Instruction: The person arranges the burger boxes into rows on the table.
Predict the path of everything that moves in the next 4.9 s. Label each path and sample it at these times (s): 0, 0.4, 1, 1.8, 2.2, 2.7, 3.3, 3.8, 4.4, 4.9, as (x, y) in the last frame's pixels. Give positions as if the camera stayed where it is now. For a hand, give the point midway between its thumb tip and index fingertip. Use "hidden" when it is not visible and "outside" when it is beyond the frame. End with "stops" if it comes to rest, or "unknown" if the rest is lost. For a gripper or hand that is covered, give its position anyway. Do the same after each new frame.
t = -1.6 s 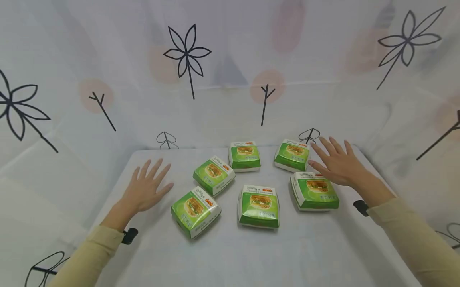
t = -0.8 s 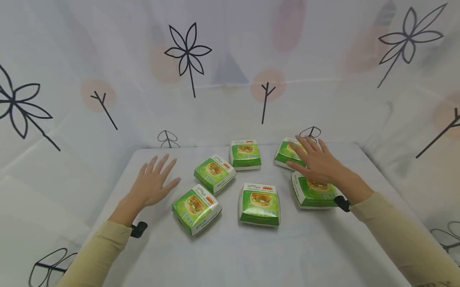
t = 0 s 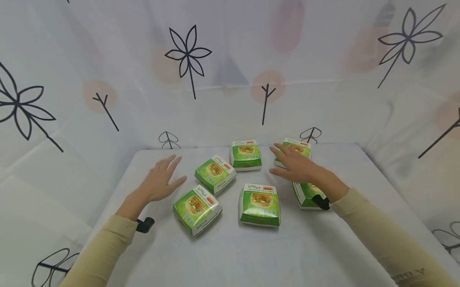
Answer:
left hand: (188, 168) (190, 168) (196, 166) (206, 168) (209, 167) (211, 160) (207, 165) (203, 168) stops
right hand: (277, 159) (267, 160) (254, 162) (238, 173) (235, 174) (233, 178) (232, 176) (231, 165) (232, 167) (231, 169)

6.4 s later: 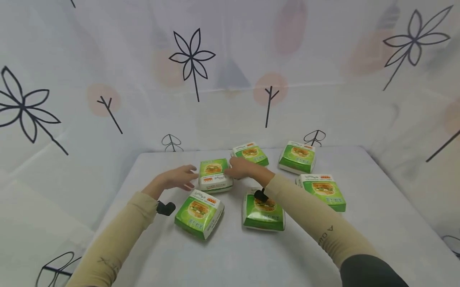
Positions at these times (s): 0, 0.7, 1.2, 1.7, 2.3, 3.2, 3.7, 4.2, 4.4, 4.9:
green and white burger box: (215, 175) (214, 175) (210, 168) (208, 163) (205, 157) stops
left hand: (203, 173) (208, 171) (205, 164) (202, 158) (199, 153) (199, 156) (194, 153) (187, 167) (187, 176) (189, 197)
right hand: (234, 170) (230, 178) (228, 174) (226, 168) (221, 159) (221, 164) (223, 160) (226, 166) (226, 172) (223, 187)

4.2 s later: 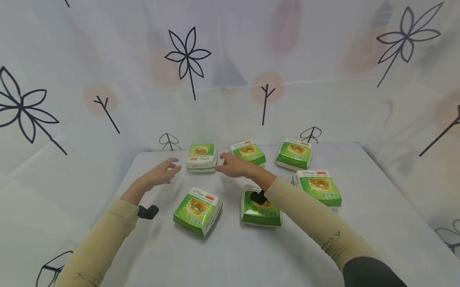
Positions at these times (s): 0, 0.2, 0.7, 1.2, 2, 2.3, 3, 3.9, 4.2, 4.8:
left hand: (184, 165) (185, 174) (186, 195) (185, 203) (189, 202) (186, 203) (186, 197) (186, 200) (186, 201) (184, 205)
right hand: (223, 163) (223, 170) (220, 184) (215, 196) (218, 206) (215, 198) (214, 194) stops

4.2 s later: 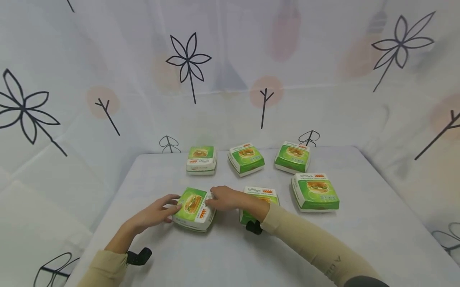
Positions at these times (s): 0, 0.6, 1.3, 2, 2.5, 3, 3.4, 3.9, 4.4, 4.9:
green and white burger box: (195, 209) (196, 208) (198, 208) (196, 204) (192, 196) stops
left hand: (186, 204) (184, 207) (184, 204) (186, 195) (185, 185) (184, 184) (188, 170) (226, 153) (242, 146) (244, 148)
right hand: (214, 199) (213, 196) (215, 198) (214, 202) (210, 195) (210, 194) (225, 180) (259, 161) (264, 159) (263, 160)

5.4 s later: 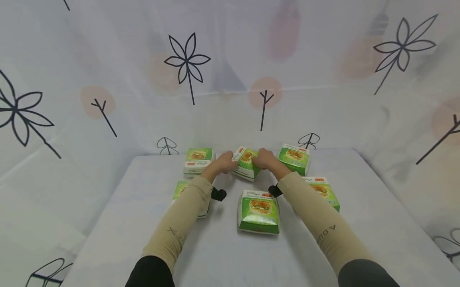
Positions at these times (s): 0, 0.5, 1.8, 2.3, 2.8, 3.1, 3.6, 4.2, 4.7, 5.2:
right hand: (264, 158) (265, 158) (266, 160) (267, 160) (263, 161) (265, 161) (262, 166) stops

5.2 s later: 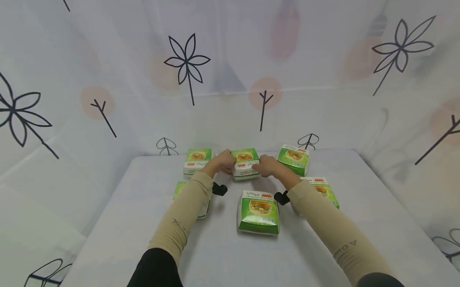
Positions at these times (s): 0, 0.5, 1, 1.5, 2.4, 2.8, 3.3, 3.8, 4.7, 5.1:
left hand: (239, 156) (241, 151) (238, 151) (247, 182) (248, 209) (249, 209) (247, 203) (248, 203) (248, 207) (247, 202)
right hand: (263, 165) (263, 163) (267, 166) (271, 183) (270, 197) (272, 196) (273, 201) (265, 192) stops

